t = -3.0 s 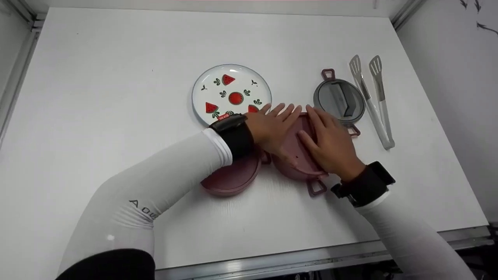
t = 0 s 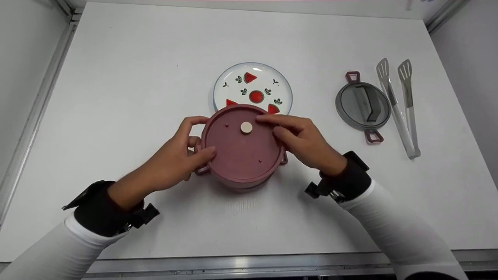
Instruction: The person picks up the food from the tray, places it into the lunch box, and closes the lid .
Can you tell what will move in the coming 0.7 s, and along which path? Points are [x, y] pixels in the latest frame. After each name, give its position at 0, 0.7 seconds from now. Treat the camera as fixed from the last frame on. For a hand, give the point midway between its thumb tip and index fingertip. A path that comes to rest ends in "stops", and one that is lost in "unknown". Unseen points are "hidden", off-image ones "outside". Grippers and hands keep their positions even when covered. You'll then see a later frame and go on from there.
maroon round lid with cream valve: [243, 144] [256, 145]
pink steel-lined lunch box bowl: [243, 152] [256, 153]
left hand: [219, 136] [235, 132]
right hand: [269, 127] [284, 132]

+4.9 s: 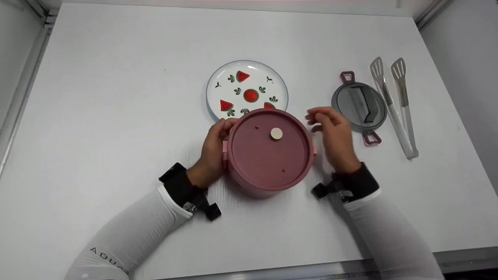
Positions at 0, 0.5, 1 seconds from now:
gray lid with handle and pink latches: [359, 107] [359, 106] [354, 93]
right hand: [315, 113] [372, 93] [358, 80]

